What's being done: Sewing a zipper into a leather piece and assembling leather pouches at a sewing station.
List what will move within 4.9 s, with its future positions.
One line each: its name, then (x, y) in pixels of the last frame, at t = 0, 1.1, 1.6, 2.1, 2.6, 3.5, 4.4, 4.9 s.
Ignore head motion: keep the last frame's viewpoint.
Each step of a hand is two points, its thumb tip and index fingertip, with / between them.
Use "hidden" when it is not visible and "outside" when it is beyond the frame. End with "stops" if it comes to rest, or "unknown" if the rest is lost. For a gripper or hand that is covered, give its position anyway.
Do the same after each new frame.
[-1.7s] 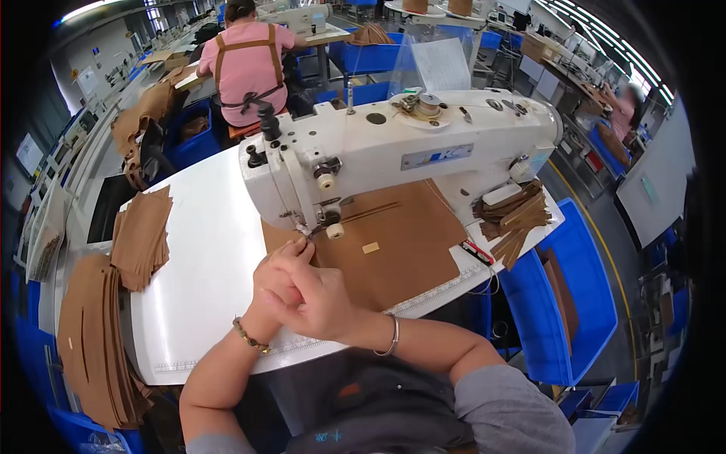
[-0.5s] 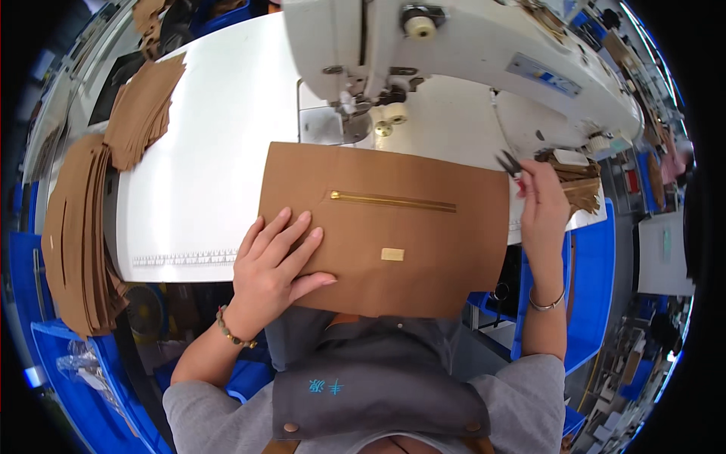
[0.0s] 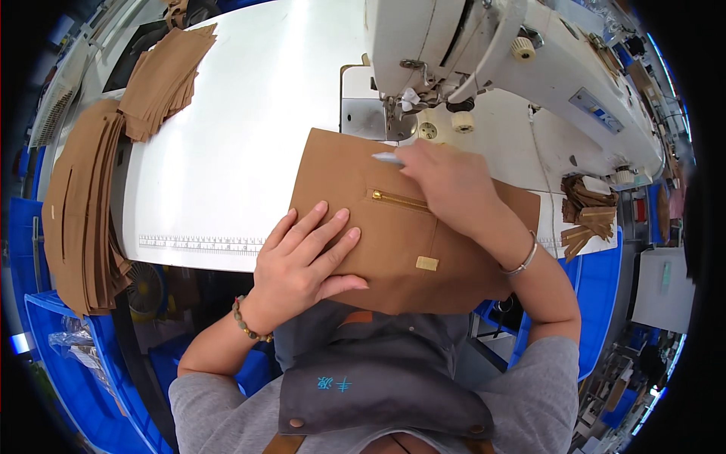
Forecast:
brown leather panel with sewn zipper: (408, 233) (440, 263) (611, 339) (576, 326) (616, 332) (567, 302) (567, 297) (581, 317)
red and black thread snips: (391, 158) (542, 179) stops
left hand: (359, 282)/(352, 233) (320, 302)/(296, 238) (303, 264)/(289, 220) (288, 242)/(279, 210) (322, 241)/(312, 211) (317, 240)/(304, 210) (314, 237)/(309, 209) (320, 232)/(316, 207)
right hand: (404, 177)/(410, 166) (462, 254)/(483, 241) (622, 339)/(626, 345) (592, 331)/(597, 335) (627, 339)/(630, 343) (538, 315)/(558, 297) (560, 320)/(571, 309) (582, 332)/(593, 324)

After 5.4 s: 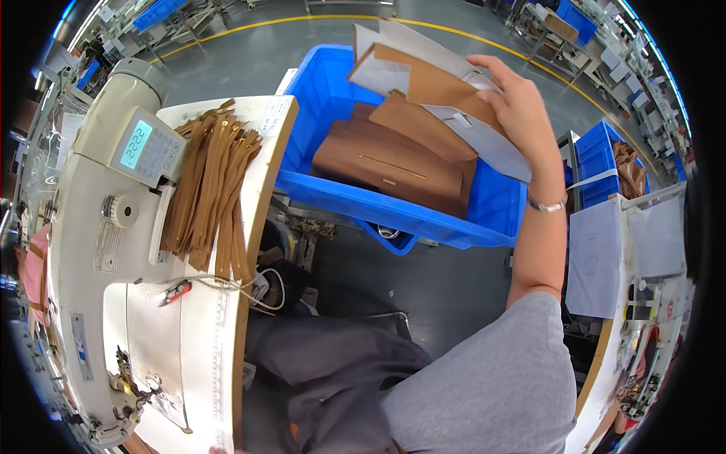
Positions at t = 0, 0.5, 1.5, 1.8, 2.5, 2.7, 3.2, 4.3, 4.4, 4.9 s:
brown leather panel with sewn zipper: (437, 100) (337, 357) (341, 353) (340, 348) (340, 347) (340, 347) (334, 369) (372, 182) stops
second brown leather panel with zipper: (388, 168) (388, 168) (397, 157) (396, 155) (393, 156) (393, 154) (393, 169) hidden hidden hidden
right hand: (481, 96)/(469, 62) (389, 411)/(335, 380) (413, 155)/(418, 135) (404, 140)/(413, 116) (393, 156)/(397, 160) (388, 195)/(387, 185) (372, 356)/(376, 318) (409, 97)/(403, 78) (397, 106)/(390, 89) (249, 169)/(234, 168)

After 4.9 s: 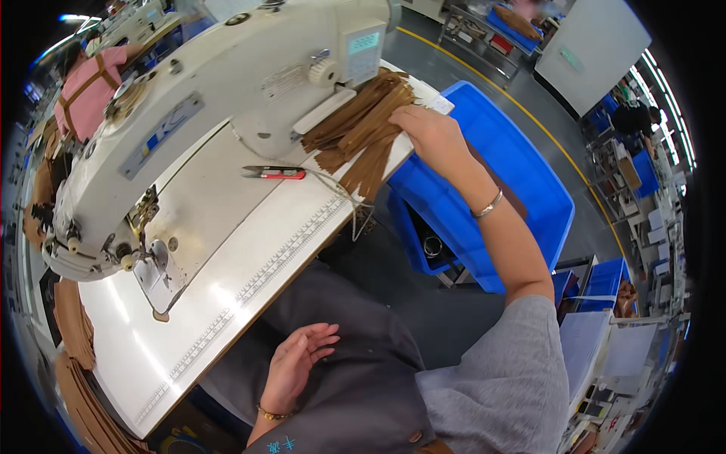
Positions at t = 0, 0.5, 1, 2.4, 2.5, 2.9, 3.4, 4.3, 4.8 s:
brown zipper with gold teeth: hidden (404, 123) (239, 277) (181, 334) (180, 330) (186, 324) (186, 325) (194, 334) (192, 334)
left hand: (303, 334)/(325, 324) (295, 369)/(306, 349) (160, 267)/(144, 265) (147, 283)/(145, 284) (148, 286)/(143, 277) (160, 277)/(155, 256) (142, 269)/(139, 257) (94, 293)/(91, 286) (74, 335)/(76, 335)
right hand: (406, 129)/(395, 120) (421, 85)/(409, 79) (259, 255)/(232, 257) (204, 301)/(182, 303) (199, 296)/(180, 299) (207, 304)/(190, 303) (208, 305)/(189, 306) (210, 302)/(192, 305) (206, 308)/(192, 307)

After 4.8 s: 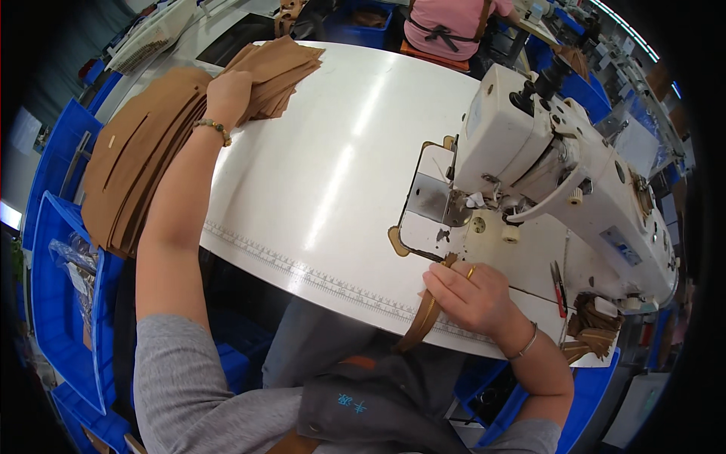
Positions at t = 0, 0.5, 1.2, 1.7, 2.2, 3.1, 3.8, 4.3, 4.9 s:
brown zipper with gold teeth: (427, 309) (433, 311) (468, 306) (470, 303) (470, 303) (470, 303) (454, 343) (440, 371) (448, 280)
brown rectangular lining piece: (268, 70) (368, 227) (435, 286) (435, 289) (434, 290) (440, 278) (448, 273) (451, 270) (455, 280)
left hand: (242, 83)/(241, 85) (330, 227)/(350, 228) (411, 257)/(410, 240) (418, 262)/(439, 230) (416, 263)/(442, 227) (425, 242)/(444, 209) (379, 344)/(398, 333) (424, 275)/(443, 222) (421, 280)/(442, 224)
right hand: (434, 289)/(433, 277) (441, 277)/(430, 252) (450, 261)/(450, 243) (461, 260)/(455, 237) (458, 260)/(451, 242) (466, 244)/(457, 226) (421, 352)/(416, 323) (436, 353)/(425, 330) (459, 262)/(456, 247)

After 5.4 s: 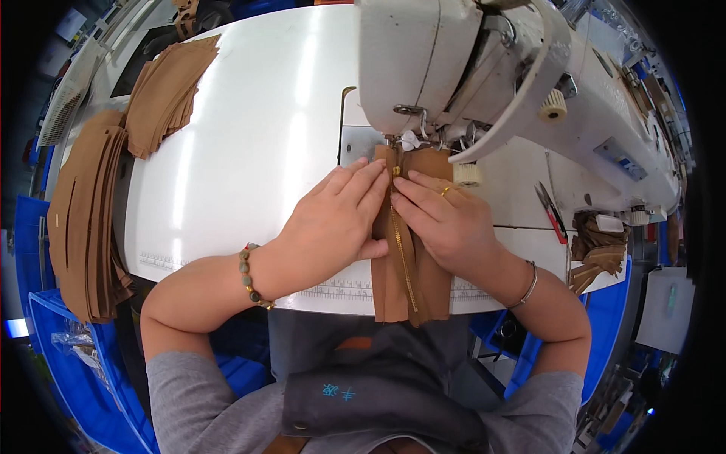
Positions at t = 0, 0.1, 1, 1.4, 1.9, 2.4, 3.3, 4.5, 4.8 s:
brown rectangular lining piece: (417, 244) (418, 242) (414, 243) (414, 244) (414, 244) (414, 239) (421, 240) (434, 222) (433, 224)
left hand: (372, 246)/(386, 176) (373, 249)/(386, 174) (370, 251)/(383, 181) (366, 248)/(382, 181) (369, 249)/(384, 182) (374, 241)/(381, 169) (385, 241)/(394, 175) (382, 292)/(398, 262) (380, 293)/(397, 267)
right hand: (413, 220)/(402, 197) (413, 219)/(403, 194) (407, 215)/(398, 185) (407, 222)/(398, 192) (409, 224)/(400, 188) (410, 216)/(401, 177) (420, 213)/(412, 177) (403, 317)/(392, 308) (400, 319)/(390, 313)

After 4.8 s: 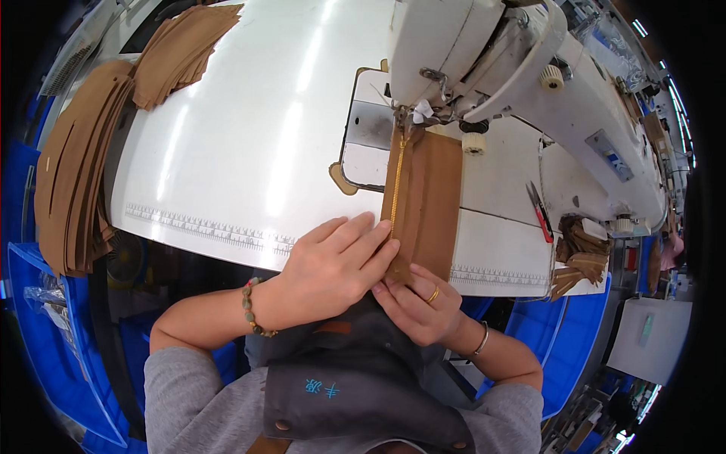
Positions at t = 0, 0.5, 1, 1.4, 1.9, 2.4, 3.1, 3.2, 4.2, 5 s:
brown zipper with gold teeth: (397, 199) (395, 205) (390, 210) (396, 206) (394, 211) (388, 209) (382, 236) (382, 242) hidden (386, 221)
brown rectangular lining piece: (429, 204) (421, 207) (414, 216) (417, 220) (415, 223) (414, 217) (412, 236) (410, 237) (437, 280) hidden
brown leather panel with slot: (65, 161) (65, 161) (65, 161) (65, 161) (67, 157) (64, 154) (293, 255) (298, 254) (352, 262) (350, 243)
left hand: (370, 267)/(391, 240) (365, 283)/(390, 245) (366, 308)/(375, 270) (111, 172)/(102, 157) (69, 174)/(65, 167) (68, 180)/(67, 172) (299, 280)/(338, 221) (327, 295)/(368, 236) (382, 192)/(397, 146) (381, 148)/(382, 123)
right hand: (387, 297)/(378, 289) (407, 248)/(415, 222) (381, 235)/(392, 161) (386, 240)/(400, 158) (387, 234)/(401, 156) (382, 228)/(398, 154) (380, 228)/(397, 160) (381, 226)/(397, 162) (384, 235)/(393, 161) (405, 218)/(396, 170)

